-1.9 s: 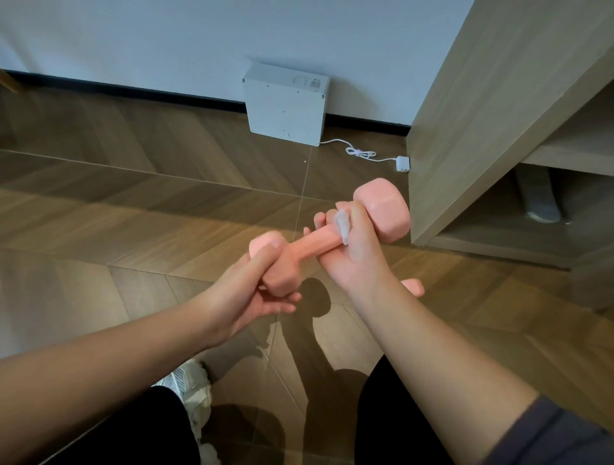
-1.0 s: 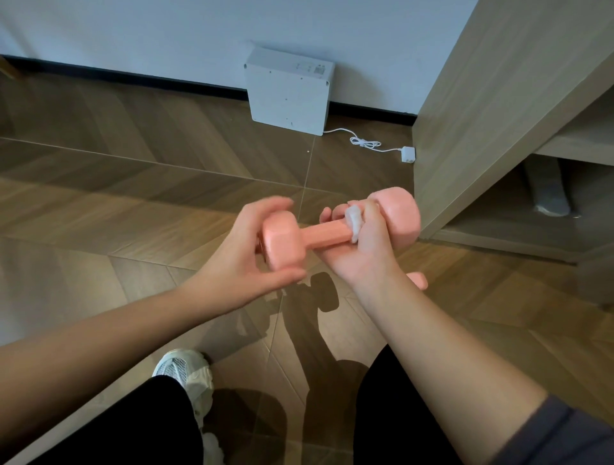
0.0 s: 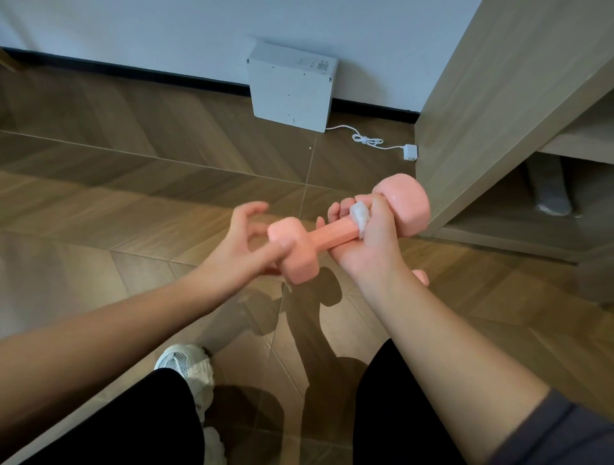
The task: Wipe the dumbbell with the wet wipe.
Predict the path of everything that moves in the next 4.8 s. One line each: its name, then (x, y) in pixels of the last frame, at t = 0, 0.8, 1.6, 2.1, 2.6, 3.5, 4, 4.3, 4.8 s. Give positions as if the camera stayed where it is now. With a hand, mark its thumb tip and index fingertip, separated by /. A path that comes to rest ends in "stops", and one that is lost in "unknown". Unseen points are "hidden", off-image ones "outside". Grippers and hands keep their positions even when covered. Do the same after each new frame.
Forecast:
pink dumbbell: (343, 230) (341, 230) (278, 226) (289, 225) (287, 233) (320, 235) (350, 222) (373, 239) (343, 221)
white wet wipe: (360, 218) (354, 219) (300, 243) (317, 212) (307, 255) (328, 230) (332, 227) (358, 261) (346, 237)
left hand: (294, 242)/(281, 206) (309, 214)/(306, 231) (252, 238)/(243, 214) (260, 229)/(257, 222) (269, 231)/(264, 222) (304, 232)/(297, 222) (325, 221)/(313, 205) (335, 274)/(354, 224) (334, 213)/(320, 203)
right hand: (350, 200)/(353, 199) (339, 198)/(343, 198) (284, 239)/(282, 244) (333, 191)/(322, 190) (303, 233)/(298, 214) (336, 202)/(336, 207) (321, 239)/(318, 217) (341, 262)/(334, 257) (319, 234)/(324, 231)

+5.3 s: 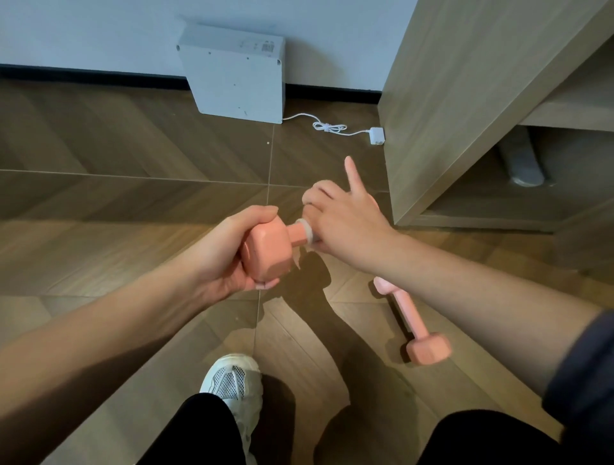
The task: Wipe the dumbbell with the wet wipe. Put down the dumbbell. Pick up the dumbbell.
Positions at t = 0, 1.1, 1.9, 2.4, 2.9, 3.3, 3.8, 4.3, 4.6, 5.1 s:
pink dumbbell: (299, 234) (370, 182) (380, 193) (388, 185) (388, 181) stops
pink dumbbell: (410, 314) (410, 314) (410, 314) (410, 314) (410, 314) (468, 273) (487, 327) hidden (235, 262) hidden
white wet wipe: (305, 231) (423, 244) (418, 240) (413, 251) (418, 258) (405, 289) (398, 292) (346, 233) (387, 208) (373, 237)
left hand: (277, 211)/(279, 229) (369, 195)/(351, 181) (373, 235)/(374, 207) (391, 221)/(388, 198) (392, 219)/(388, 194) (355, 249)/(355, 229) (355, 306)/(350, 288) (351, 277)/(347, 274) (317, 257)/(298, 265) (352, 209)/(349, 205)
right hand: (315, 235)/(315, 219) (419, 225)/(418, 219) (406, 238)/(404, 242) (428, 242)/(422, 238) (436, 246)/(424, 245) (399, 295)/(391, 265) (387, 295)/(388, 268) (324, 224)/(342, 170) (369, 180)/(364, 161) (381, 207)/(363, 192)

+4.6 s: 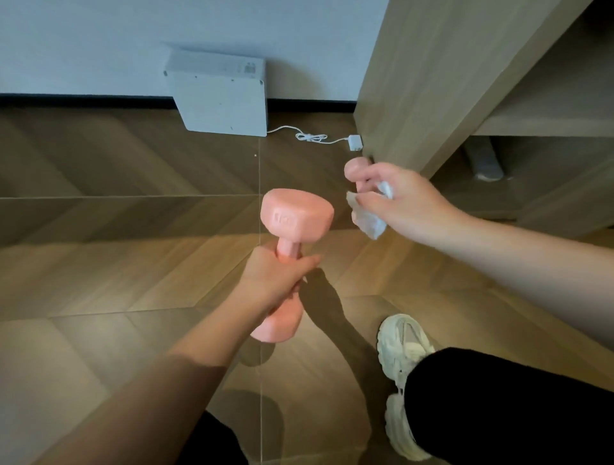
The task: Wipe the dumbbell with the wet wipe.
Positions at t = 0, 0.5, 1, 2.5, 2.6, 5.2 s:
pink dumbbell: (287, 268) (298, 261) (281, 283) hidden hidden (245, 297)
white wet wipe: (369, 215) (360, 240) (363, 265) (309, 232) (304, 237) (287, 247)
left hand: (315, 259)/(300, 267) (344, 220)/(340, 217) (332, 247)/(325, 244) unknown
right hand: (354, 193)/(348, 177) (365, 217)/(350, 204) (358, 240)/(356, 245) (310, 248)/(291, 200) (304, 264)/(282, 204) (301, 233)/(277, 188)

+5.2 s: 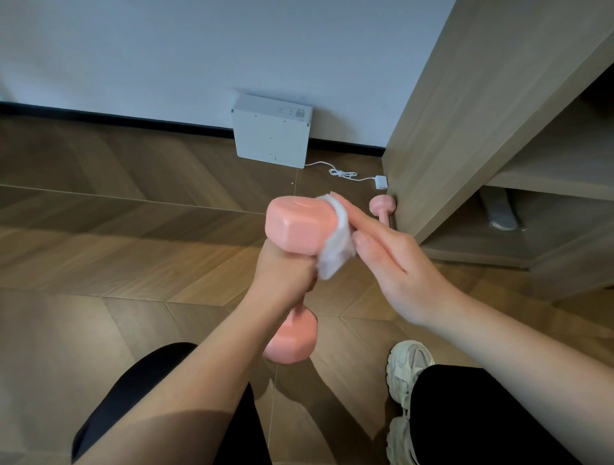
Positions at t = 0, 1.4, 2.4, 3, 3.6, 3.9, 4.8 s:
pink dumbbell: (296, 280) (327, 252) (299, 263) (304, 269) (298, 270) (295, 275) (308, 285)
white wet wipe: (337, 242) (392, 213) (350, 206) (358, 222) (352, 241) (349, 232) (354, 221)
left hand: (325, 254)/(319, 253) (306, 253)/(323, 278) (334, 261)/(315, 259) (338, 264)/(317, 267) (317, 246)/(305, 260) (316, 248)/(303, 265) (329, 257)/(319, 275)
right hand: (351, 231)/(333, 201) (350, 229)/(366, 203) (355, 235)/(339, 193) (367, 216)/(338, 200) (356, 232)/(339, 227) (349, 228)/(343, 201) (362, 203)/(344, 189)

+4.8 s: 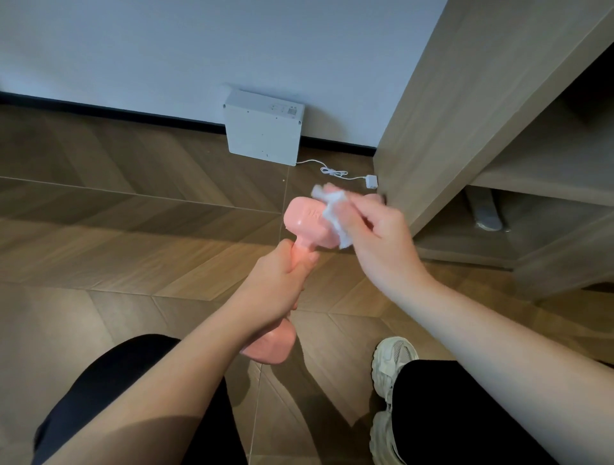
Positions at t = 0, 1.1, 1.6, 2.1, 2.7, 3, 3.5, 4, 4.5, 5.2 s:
pink dumbbell: (292, 276) (273, 264) (287, 228) (233, 231) (243, 237) (233, 237) (240, 240) (240, 239) (232, 237) (229, 236)
white wet wipe: (336, 213) (341, 242) (344, 222) (306, 238) (314, 262) (310, 261) (310, 221) (299, 228) (290, 241) (284, 247)
left hand: (312, 249)/(302, 267) (311, 261)/(291, 257) (302, 230)/(289, 237) (234, 196)/(230, 216) (253, 210)/(244, 225) (242, 209)/(233, 224) (253, 214)/(245, 227) (254, 213)/(244, 226) (246, 215)/(235, 227) (245, 214)/(232, 226)
right hand: (344, 195)/(327, 182) (324, 227)/(317, 222) (330, 208)/(331, 206) (286, 219)/(280, 219) (315, 220)/(307, 214) (316, 247)/(312, 240) (304, 242)/(303, 228) (311, 236)/(298, 235) (315, 252)/(289, 237) (309, 258)/(285, 236)

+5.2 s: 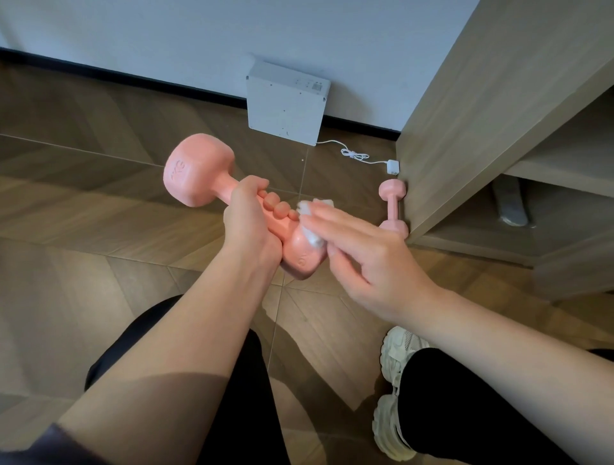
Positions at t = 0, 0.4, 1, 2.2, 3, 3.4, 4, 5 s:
pink dumbbell: (254, 208) (254, 205) (244, 205) (237, 211) (245, 200) (229, 211) (231, 213) (237, 198)
white wet wipe: (313, 222) (325, 203) (325, 201) (300, 219) (308, 198) (282, 230) (290, 212) (308, 203)
left hand: (272, 187)/(259, 198) (268, 179)/(257, 194) (243, 168)/(235, 189) (245, 181)/(233, 197) (236, 158)/(241, 180) (235, 173)/(228, 194) (236, 183)/(228, 201) (245, 159)/(234, 181)
right hand: (338, 235)/(314, 211) (303, 264)/(314, 204) (291, 279)/(310, 199) (334, 238)/(299, 214) (294, 258)/(304, 197) (290, 253)/(272, 217) (309, 239)/(291, 205) (317, 229)/(307, 197)

